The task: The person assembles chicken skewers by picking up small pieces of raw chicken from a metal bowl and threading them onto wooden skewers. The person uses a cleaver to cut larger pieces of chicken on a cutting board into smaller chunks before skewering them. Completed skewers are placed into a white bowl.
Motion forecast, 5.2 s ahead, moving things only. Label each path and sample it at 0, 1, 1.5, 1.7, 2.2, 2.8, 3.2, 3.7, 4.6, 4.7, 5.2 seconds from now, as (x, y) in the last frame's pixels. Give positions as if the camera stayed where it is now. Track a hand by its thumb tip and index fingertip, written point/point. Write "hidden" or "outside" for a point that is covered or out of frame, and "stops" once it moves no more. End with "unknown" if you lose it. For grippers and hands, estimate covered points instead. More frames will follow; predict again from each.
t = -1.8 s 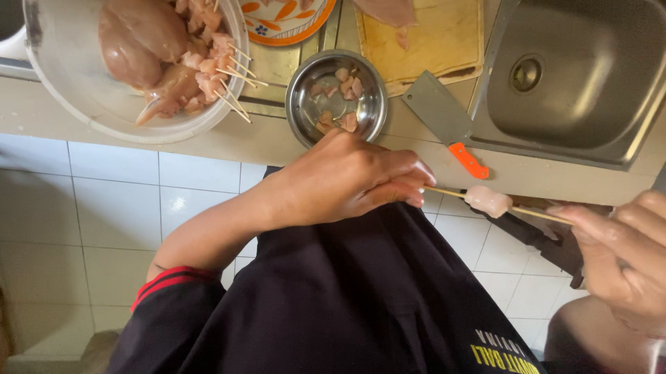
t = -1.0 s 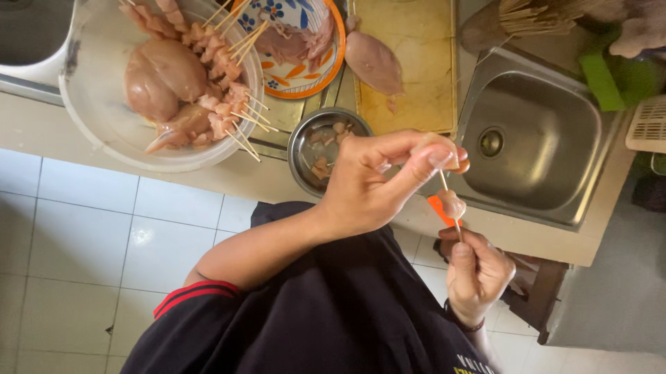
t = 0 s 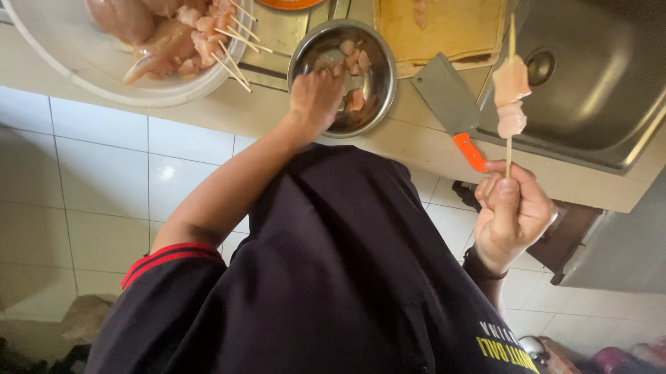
wooden skewer: (511, 104) (472, 141) (451, 141) (445, 146) (438, 142) (438, 140) (427, 75) outside hidden hidden hidden
small raw chicken piece: (510, 121) (478, 154) (459, 155) (452, 158) (445, 153) (444, 154) (440, 89) hidden hidden hidden hidden
small raw chicken piece: (511, 81) (465, 123) (443, 126) (434, 130) (427, 124) (431, 127) (418, 62) hidden hidden hidden hidden
small raw chicken piece: hidden (392, 36) (387, 42) (375, 49) (400, 67) (426, 84) (390, 29) hidden hidden hidden hidden
left hand: (329, 93)/(334, 74) (381, 35)/(399, 54) (377, 15)/(408, 71) (357, 3)/(419, 52) (388, 36)/(423, 87) (392, 72)/(463, 47) (370, 97)/(395, 70) (288, 168)/(293, 144) (328, 128)/(334, 115) (360, 133)/(365, 118) (401, 176)/(403, 155)
right hand: (511, 177)/(492, 168) (497, 199)/(482, 188) (483, 198)/(472, 185) (478, 201)/(464, 188) (468, 198)/(452, 186) (461, 200)/(438, 190) (476, 144)/(460, 133) outside (525, 74)/(522, 66) (547, 77)/(547, 69) outside

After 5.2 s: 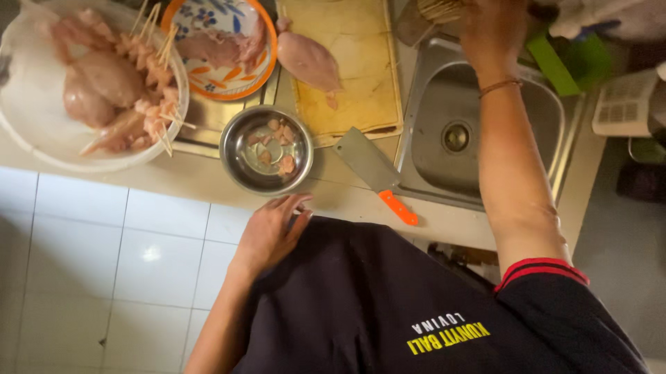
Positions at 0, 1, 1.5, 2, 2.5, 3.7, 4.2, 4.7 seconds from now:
cleaver with orange handle: (374, 171) (374, 171) (374, 171) (374, 171) (374, 171) (374, 171) (379, 168) (421, 147)
wooden skewer: hidden hidden (466, 134) (523, 152) hidden (483, 196) (457, 169) (437, 148)
small raw chicken piece: hidden hidden hidden hidden hidden (545, 215) (364, 108) (378, 115)
left hand: (308, 213)/(309, 195) (267, 158)/(268, 149) (289, 152)/(279, 145) (287, 147)/(279, 141) (291, 149)/(282, 146) (452, 192)/(450, 181) (356, 107)/(348, 99) (338, 110)/(334, 95)

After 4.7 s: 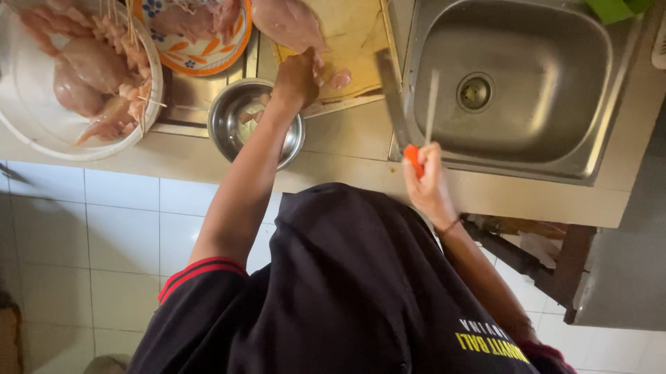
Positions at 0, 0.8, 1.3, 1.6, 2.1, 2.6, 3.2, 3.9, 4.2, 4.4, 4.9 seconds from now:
cleaver with orange handle: (399, 114) (356, 111) (368, 136) (369, 136) (347, 156) stops
wooden skewer: (431, 112) (366, 104) (369, 161) (366, 161) (450, 137) (465, 180) (469, 186) (430, 160) (433, 161) (431, 140) (471, 113)
small raw chicken piece: (339, 79) (339, 79) (339, 79) (351, 90) (375, 113) (396, 148) (417, 166) hidden hidden hidden (470, 128)
small raw chicken piece: hidden hidden hidden (315, 71) (315, 71) (315, 71) (315, 71) (315, 71) (315, 71) (315, 71) (334, 77)
left hand: (324, 78)/(318, 62) (343, 77)/(327, 82) (316, 69)/(318, 64) (350, 89)/(344, 82) (375, 122)/(381, 104) (393, 154)/(392, 132) (411, 171)/(419, 153) (410, 121)/(441, 132) (407, 119)/(440, 129) (430, 133)/(459, 141) (321, 69)/(318, 63)
right hand: (408, 160)/(422, 160) (372, 150)/(383, 142) (387, 177)/(395, 163) (392, 174)/(403, 166) (482, 174)/(486, 160) (532, 200)/(540, 194) (534, 206)/(536, 203) (451, 196)/(447, 182) (448, 192)/(439, 182) (445, 188)/(436, 174) (470, 168)/(458, 156)

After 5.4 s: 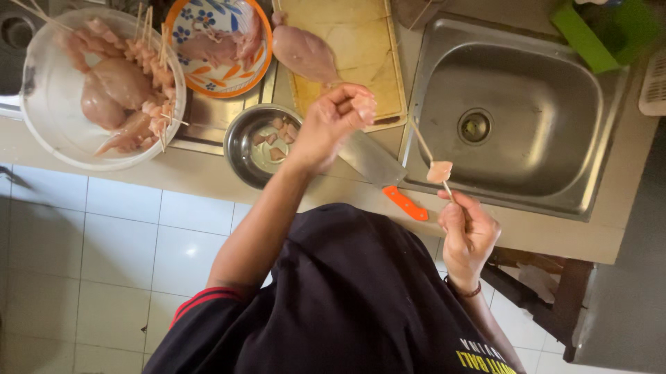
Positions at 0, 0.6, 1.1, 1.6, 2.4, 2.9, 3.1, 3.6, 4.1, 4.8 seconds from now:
wooden skewer: (433, 162) (426, 169) (422, 173) (422, 177) (476, 154) (456, 150) (453, 150) (400, 173) stops
small raw chicken piece: (439, 172) (439, 184) (437, 189) (435, 190) (479, 168) (461, 161) (458, 162) (408, 180) stops
small raw chicken piece: (364, 108) (385, 127) (383, 136) (422, 140) (472, 145) (450, 141) (447, 142) (390, 165) stops
small raw chicken piece: hidden hidden hidden hidden hidden hidden hidden (332, 120) (349, 130) (367, 136)
left hand: (363, 115)/(368, 100) (383, 135)/(406, 105) (378, 128)/(389, 89) (397, 150)/(398, 104) (269, 112)/(264, 107) (284, 150)/(279, 144) (288, 136)/(283, 139) (322, 122)/(343, 119) (337, 132)/(360, 126) (364, 145)/(386, 138)
right hand: (453, 204)/(446, 194) (458, 213)/(458, 200) (459, 217)/(459, 205) (453, 216)/(453, 205) (484, 202)/(471, 196) (473, 195)/(462, 188) (470, 195)/(460, 188) (433, 207)/(426, 197) stops

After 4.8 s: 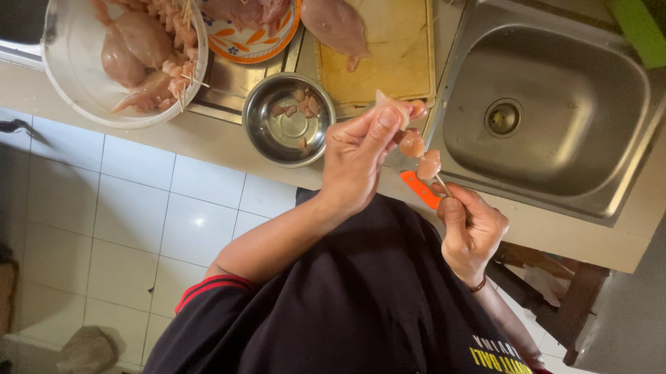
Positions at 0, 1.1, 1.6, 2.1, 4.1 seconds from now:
wooden skewer: (423, 156) (367, 132) (82, 28) hidden hidden
small raw chicken piece: (429, 165) (371, 144) (76, 31) hidden hidden
small raw chicken piece: (411, 143) (361, 122) (70, 39) hidden hidden
small raw chicken piece: (392, 109) (339, 102) (64, 49) hidden hidden
left hand: (388, 118)/(411, 113) (302, 120)/(318, 88) (60, 109)/(65, 91) (42, 97)/(40, 87) (83, 8)/outside
right hand: (450, 194)/(444, 183) (385, 181)/(374, 171) (97, 14)/(94, 8) outside (357, 145)/(363, 136)

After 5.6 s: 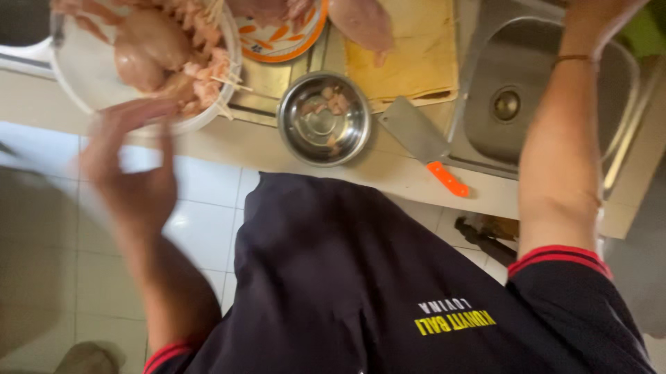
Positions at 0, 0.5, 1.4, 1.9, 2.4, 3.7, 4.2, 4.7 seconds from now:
wooden skewer: hidden hidden (620, 61) (566, 128) (536, 154) (364, 186) stops
small raw chicken piece: hidden hidden hidden hidden (338, 120) (320, 118) stops
left hand: (161, 133)/(160, 121) (337, 110)/(335, 101) (329, 126)/(331, 121) (333, 115)/(337, 101) (341, 123)/(341, 124) (316, 108)/(336, 148) (316, 115)/(340, 154) (316, 123)/(339, 156)

